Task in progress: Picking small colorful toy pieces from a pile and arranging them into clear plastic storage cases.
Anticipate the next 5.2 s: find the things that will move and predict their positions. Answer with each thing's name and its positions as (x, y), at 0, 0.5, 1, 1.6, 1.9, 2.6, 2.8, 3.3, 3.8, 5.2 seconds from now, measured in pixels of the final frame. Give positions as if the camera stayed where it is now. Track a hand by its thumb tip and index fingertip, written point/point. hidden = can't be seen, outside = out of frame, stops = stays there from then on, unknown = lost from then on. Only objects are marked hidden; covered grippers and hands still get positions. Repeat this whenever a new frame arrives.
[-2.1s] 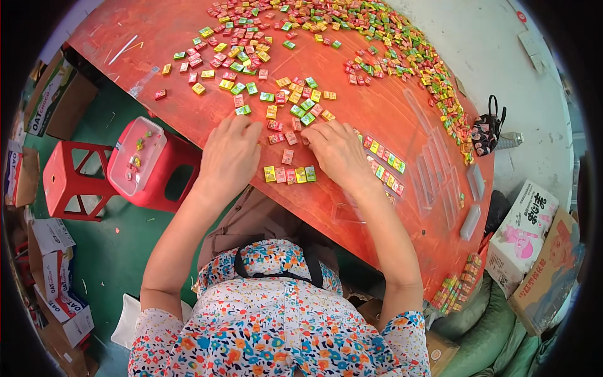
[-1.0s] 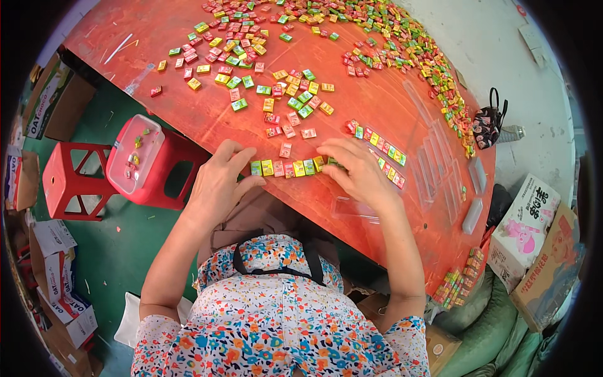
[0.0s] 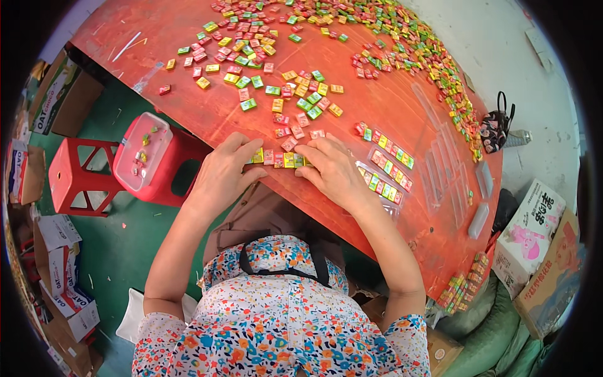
row of colorful toy pieces: (279, 159) (281, 160) (277, 159) (276, 159) (280, 160) (279, 160) (280, 159) (275, 162) (362, 209) (354, 208)
left hand: (263, 173)/(260, 144) (260, 174)/(252, 142) (262, 172)/(254, 140) (258, 174)/(249, 142) (263, 174)/(260, 142) (260, 172)/(256, 144) (263, 175)/(261, 144) (275, 170)/(264, 158) (357, 216)/(349, 204) (332, 222)/(349, 190)
right hand: (299, 172)/(299, 150) (310, 171)/(311, 151) (352, 131)/(358, 118) (311, 168)/(306, 150) (303, 172)/(299, 147) (305, 168)/(305, 150) (306, 172)/(304, 150) (294, 171)/(295, 153) (375, 219)/(380, 202) (366, 229)/(388, 197)

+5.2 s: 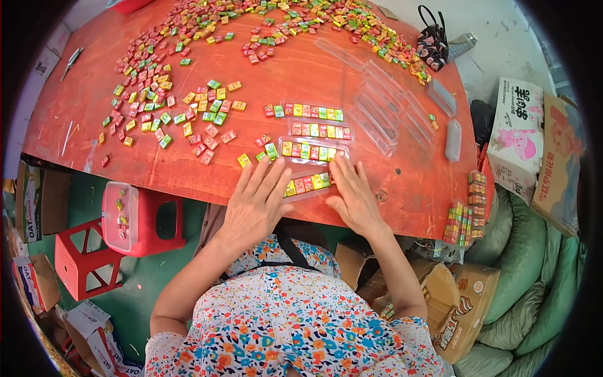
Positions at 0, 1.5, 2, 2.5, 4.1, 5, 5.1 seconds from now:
row of colorful toy pieces: (303, 185) (302, 210) (315, 171) (322, 150) hidden hidden hidden
clear plastic case: (305, 188) (303, 210) (316, 171) (323, 149) (418, 214) (450, 221) (450, 221)
clear case filled with toy pieces: (314, 152) (314, 152) (318, 172) (325, 150) (424, 214) (452, 220) (452, 220)
clear case filled with toy pieces: (320, 131) (320, 131) (320, 131) (324, 150) (423, 214) (452, 220) (452, 220)
clear case filled with toy pieces: (314, 112) (314, 112) (314, 112) (314, 112) (425, 214) (452, 220) (452, 220)
left hand: (287, 207)/(285, 171) (271, 207)/(265, 204) (286, 157)/(277, 148) (297, 144)/(285, 134) (367, 188)/(368, 172) (363, 198)/(368, 186) (363, 197)/(368, 185)
right hand: (323, 200)/(332, 159) (331, 205)/(339, 195) (343, 178)/(355, 167) (347, 152)/(356, 144) (422, 234)/(421, 230) (429, 243)/(413, 248) (416, 224)/(406, 227)

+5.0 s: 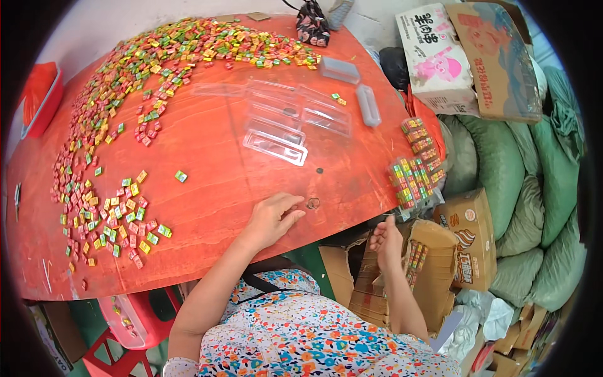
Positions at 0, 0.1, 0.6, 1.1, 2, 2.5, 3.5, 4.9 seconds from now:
set of clear plastic cases: (276, 134) (276, 134) (276, 128) (243, 171) (226, 190) stops
clear plastic case: (275, 107) (275, 107) (275, 104) (234, 153) (221, 163) stops
left hand: (300, 213)/(299, 199) (299, 212)/(299, 199) (233, 260)/(222, 237) (221, 265)/(206, 246) (160, 270)/(134, 255) (152, 255)/(138, 251) (157, 267)/(142, 254) (168, 261)/(160, 251)
right hand: (391, 213)/(379, 225) (366, 206)/(360, 213) (257, 128)/(268, 103) (246, 192)/(236, 161) (181, 227)/(165, 212) (167, 223)/(162, 212) (171, 233)/(159, 226) (175, 247)/(160, 237)

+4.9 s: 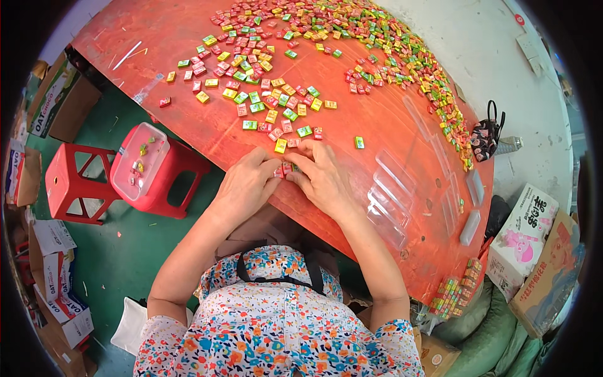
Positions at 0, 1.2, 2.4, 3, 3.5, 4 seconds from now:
row of colorful toy pieces: (285, 171) (301, 171) (293, 170) (295, 170) stops
left hand: (275, 178)/(278, 164) (284, 179)/(288, 162) (271, 179)/(266, 167) (282, 184)/(279, 160) (292, 176)/(290, 146) (288, 145)/(286, 140)
right hand: (291, 176)/(289, 156) (312, 182)/(315, 162) (321, 169)/(319, 152) (322, 180)/(322, 159) (329, 176)/(330, 159) (317, 137)/(314, 122)

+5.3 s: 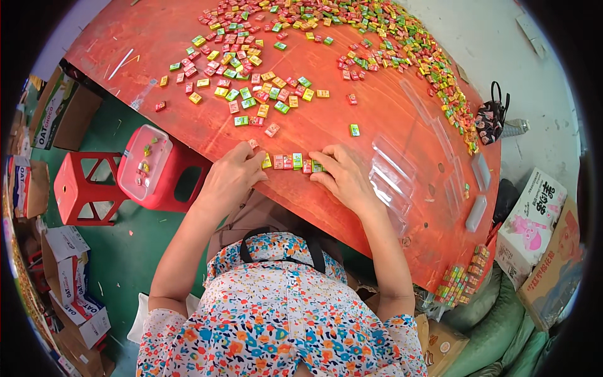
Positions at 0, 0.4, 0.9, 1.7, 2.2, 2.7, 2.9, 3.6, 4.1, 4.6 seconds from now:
row of colorful toy pieces: (290, 162) (291, 162) (291, 163) (289, 162) (296, 170) (392, 158) (395, 158) stops
bunch of colorful toy pieces: hidden hidden hidden hidden hidden hidden hidden (271, 99) (281, 98) (299, 147)
left hand: (264, 177)/(264, 151) (264, 174)/(262, 152) (275, 176)/(270, 154) (271, 178)/(270, 156) (288, 179)/(286, 163) (379, 158)/(385, 147) (373, 161)/(386, 139) (374, 194)/(384, 145) (291, 128)/(282, 89) (305, 177)/(303, 129)
right hand: (312, 178)/(314, 153) (311, 179)/(313, 152) (301, 182)/(306, 152) (306, 182)/(305, 151) (309, 179)/(311, 163) (393, 170)/(400, 157) (397, 174)/(406, 158) (382, 184)/(396, 157) (315, 114)/(322, 88) (322, 165)/(321, 140)

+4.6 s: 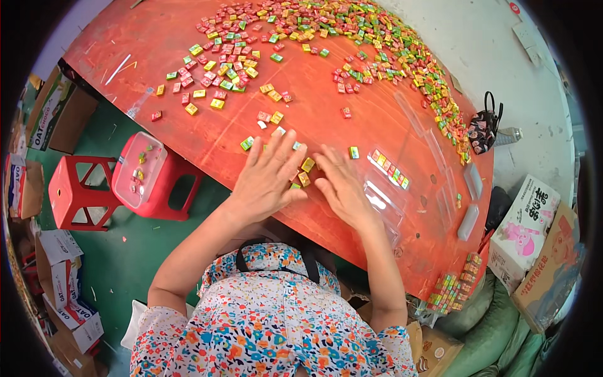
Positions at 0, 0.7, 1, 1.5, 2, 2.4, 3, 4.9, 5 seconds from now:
bunch of colorful toy pieces: (294, 162) (280, 171) (280, 171) (280, 171) (282, 195) (292, 192) stops
left hand: (299, 191)/(298, 144) (249, 233)/(254, 224) (251, 232)/(255, 221) (264, 195)/(254, 180) (279, 202)/(276, 192) (280, 194)/(284, 177) (286, 165)/(284, 157) (270, 199)/(272, 176) (270, 198)/(272, 175)
right hand: (316, 180)/(316, 154) (290, 232)/(290, 223) (292, 218)/(298, 207) (288, 195)/(292, 183) (289, 202)/(292, 192) (296, 203)/(297, 185) (303, 178)/(299, 159) (322, 168)/(326, 155) (323, 171)/(328, 157)

